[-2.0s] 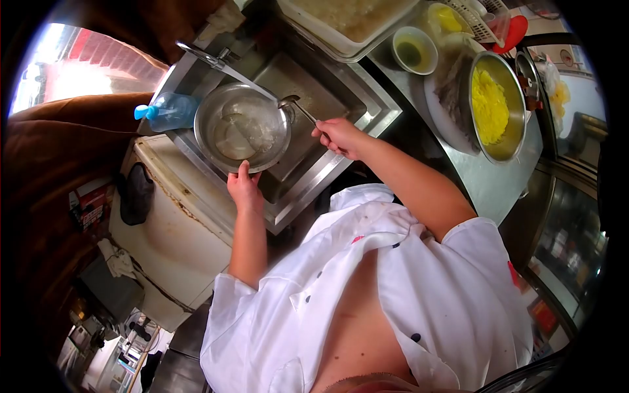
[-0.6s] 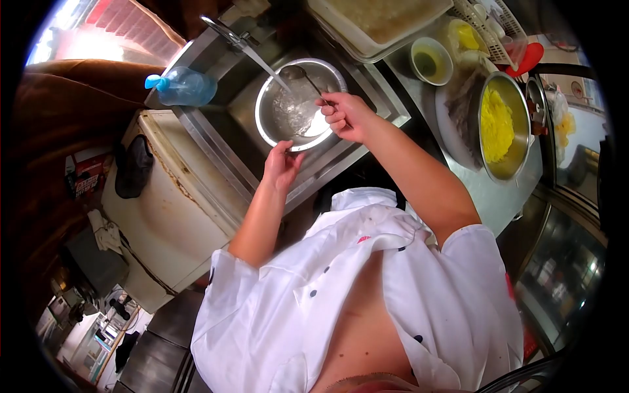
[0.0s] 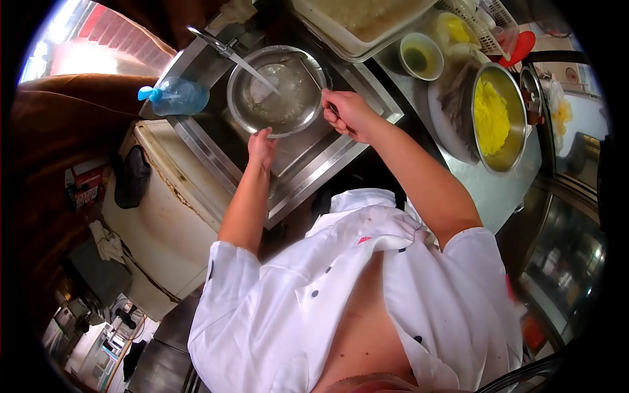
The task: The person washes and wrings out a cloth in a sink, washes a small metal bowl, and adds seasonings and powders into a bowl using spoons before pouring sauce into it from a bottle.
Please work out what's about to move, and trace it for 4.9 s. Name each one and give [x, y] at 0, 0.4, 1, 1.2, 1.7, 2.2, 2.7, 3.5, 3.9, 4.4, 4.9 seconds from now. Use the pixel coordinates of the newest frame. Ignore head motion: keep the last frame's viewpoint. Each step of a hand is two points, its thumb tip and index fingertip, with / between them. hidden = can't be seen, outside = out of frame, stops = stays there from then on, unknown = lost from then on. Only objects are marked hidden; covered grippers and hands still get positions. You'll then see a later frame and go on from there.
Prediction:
small shiny steel bowl: [277, 90] [278, 66] [287, 102] [307, 99] [280, 108] [273, 92] [271, 67] [252, 59] [259, 81] [277, 152] [319, 170]
steel ladle: [313, 71] [303, 95] [320, 101] [321, 100] [327, 103] [327, 101] [342, 104] [337, 102] [349, 72] [320, 75] [322, 102]
left hand: [269, 126]/[266, 121] [267, 100]/[264, 95] [274, 100]/[271, 95] [297, 94]/[299, 87] [268, 137]/[269, 140] [255, 80]/[247, 62] [246, 55]/[242, 43] [215, 56]/[207, 55] [236, 99]/[234, 101] [255, 165]/[255, 173] [279, 178]/[274, 188]
right hand: [325, 91]/[327, 106] [325, 117]/[328, 135] [343, 123]/[345, 140] [345, 123]/[347, 140] [358, 124]/[356, 141] [345, 122]/[343, 138] [361, 123]/[358, 139] [362, 132]/[359, 147] [370, 122]/[367, 132] [360, 132]/[355, 133] [361, 133]/[363, 142]

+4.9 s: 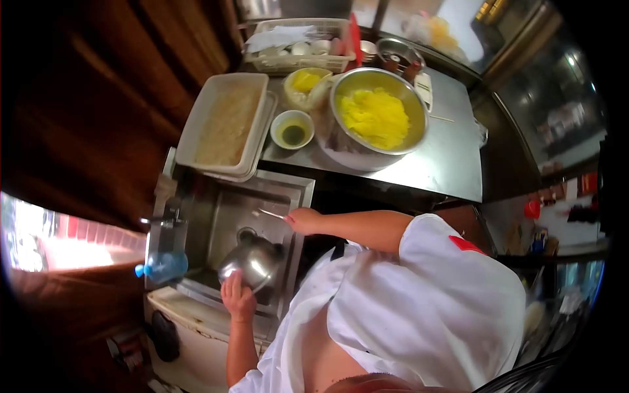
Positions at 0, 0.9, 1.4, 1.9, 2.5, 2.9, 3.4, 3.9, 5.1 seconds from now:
small shiny steel bowl: [250, 265] [263, 260] [273, 262] [409, 153] [470, 118] [461, 97] stops
steel ladle: [266, 213] [383, 181] [444, 184] [465, 164] [466, 139] [470, 98] stops
steel mixing bowl with sauce residue: [398, 55] [398, 55] [398, 55] [398, 55] [398, 55] [398, 55] [399, 59] [418, 55] [462, 78]
steel sauce ladle: hidden hidden hidden hidden [400, 64] [400, 64] [400, 64] [421, 64] [476, 86]
left hand: [243, 285]/[246, 293] [234, 279]/[225, 276] [262, 278]/[263, 273] [392, 202]/[385, 197] [469, 124]/[466, 123] [462, 100]/[459, 103] [414, 68]/[410, 73] [426, 67]/[425, 69] [469, 74]/[468, 76]
right hand: [284, 221]/[294, 224] [433, 202]/[432, 215] [481, 210]/[478, 221] [504, 198]/[502, 208] [493, 141]/[491, 140] [493, 160]/[487, 160] [491, 145]/[487, 145] [487, 139]/[484, 138] [488, 88]/[485, 90]

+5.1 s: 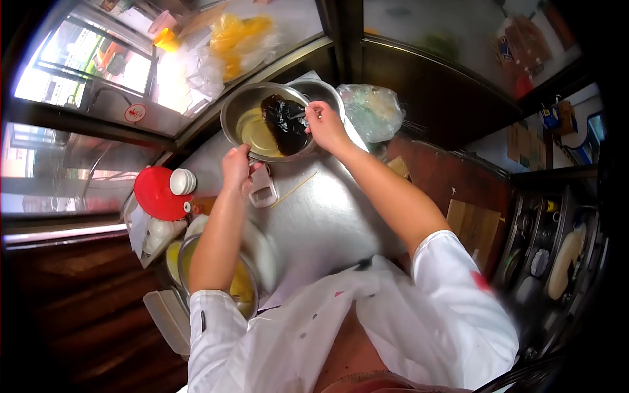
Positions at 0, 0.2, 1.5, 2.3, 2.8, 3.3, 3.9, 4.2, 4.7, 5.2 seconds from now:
steel mixing bowl with sauce residue: [267, 122] [268, 117] [285, 101] [297, 109] [267, 142] [409, 227] [507, 352] [512, 358] [519, 370] [518, 361]
steel sauce ladle: [293, 116] [295, 109] [283, 135] [291, 153] [298, 167] [386, 243] [497, 353] [507, 356] [520, 365] [516, 361]
left hand: [248, 144]/[254, 145] [247, 136]/[253, 139] [263, 112]/[257, 121] [279, 140]/[274, 140] [255, 183]/[261, 177] [366, 261]/[369, 257] [498, 354]/[500, 351] [511, 352]/[510, 351] [527, 360]/[526, 359] [518, 365]/[521, 362]
right hand: [307, 110]/[309, 110] [313, 113]/[310, 111] [307, 176]/[303, 159] [302, 182]/[301, 166] [318, 214]/[319, 189] [429, 328]/[429, 328] [399, 383]/[397, 383] [396, 390]/[396, 390] outside outside/[488, 392]

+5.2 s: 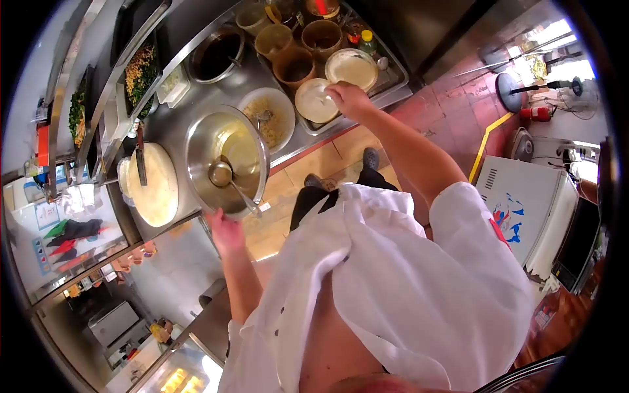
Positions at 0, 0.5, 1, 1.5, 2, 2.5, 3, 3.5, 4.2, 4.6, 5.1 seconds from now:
steel mixing bowl with sauce residue: [227, 162] [250, 138] [246, 137] [252, 134] [250, 135] [248, 138] [244, 135] stops
steel sauce ladle: [232, 185] [245, 155] [241, 147] [243, 146] [244, 143] [242, 145] [240, 138] stops
small seasoning spoon: [323, 95] [318, 99] [331, 106] [281, 101] [316, 90] [333, 101] [257, 116] [330, 108] [261, 130] [314, 90] [329, 107]
left hand: [222, 212]/[216, 204] [223, 180]/[224, 180] [218, 175]/[219, 175] [223, 168]/[227, 168] [225, 170]/[229, 171] [223, 175]/[227, 173] [220, 167]/[227, 165] [222, 175]/[226, 173] [223, 169]/[228, 168] [220, 171]/[225, 171] [218, 172]/[222, 170]
right hand: [328, 94]/[327, 89] [330, 99]/[329, 97] [351, 96]/[351, 100] [311, 93]/[310, 94] [335, 91]/[334, 87] [352, 92]/[351, 98] [276, 114]/[274, 109] [338, 102]/[340, 102] [278, 123]/[275, 118] [331, 91]/[329, 87] [338, 96]/[342, 99]

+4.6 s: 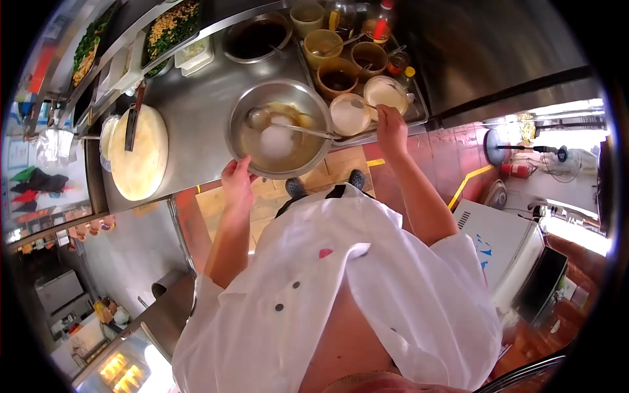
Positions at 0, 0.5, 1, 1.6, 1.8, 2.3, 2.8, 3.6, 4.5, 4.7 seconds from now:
small seasoning spoon: [360, 104] [356, 123] [335, 107] [358, 109] [355, 121] [334, 108] [362, 114] [367, 109] [361, 114] [357, 119]
right hand: [382, 111]/[380, 107] [373, 116]/[372, 120] [373, 112]/[369, 111] [375, 116]/[374, 113] [372, 119]/[371, 122] [376, 111]/[371, 111] [384, 114]/[382, 113] [394, 106]/[393, 107] [381, 112]/[379, 111] [376, 115]/[376, 114]

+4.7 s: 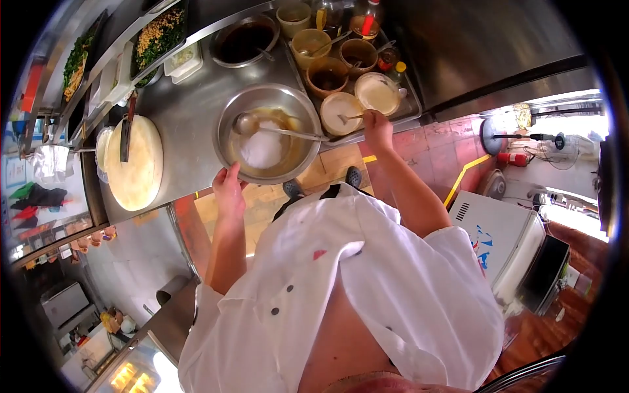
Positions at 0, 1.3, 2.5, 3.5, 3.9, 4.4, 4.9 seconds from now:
steel mixing bowl with sauce residue: [267, 134] [268, 126] [286, 122] [280, 123] [276, 122] [278, 125] [283, 120]
steel sauce ladle: [265, 129] [265, 122] [283, 116] [275, 117] [272, 117] [275, 120] [281, 115]
small seasoning spoon: [349, 118] [378, 98] [337, 97] [350, 92] [381, 87] [387, 100] [326, 95]
left hand: [235, 163]/[238, 165] [235, 158]/[237, 158] [251, 150]/[255, 149] [247, 149]/[252, 147] [245, 150]/[249, 147] [245, 154]/[248, 152] [250, 147]/[255, 146]
right hand: [368, 113]/[368, 112] [408, 106]/[408, 104] [382, 107]/[377, 102] [392, 102]/[386, 100] [407, 104]/[406, 97] [413, 108]/[410, 110] [370, 105]/[367, 100]

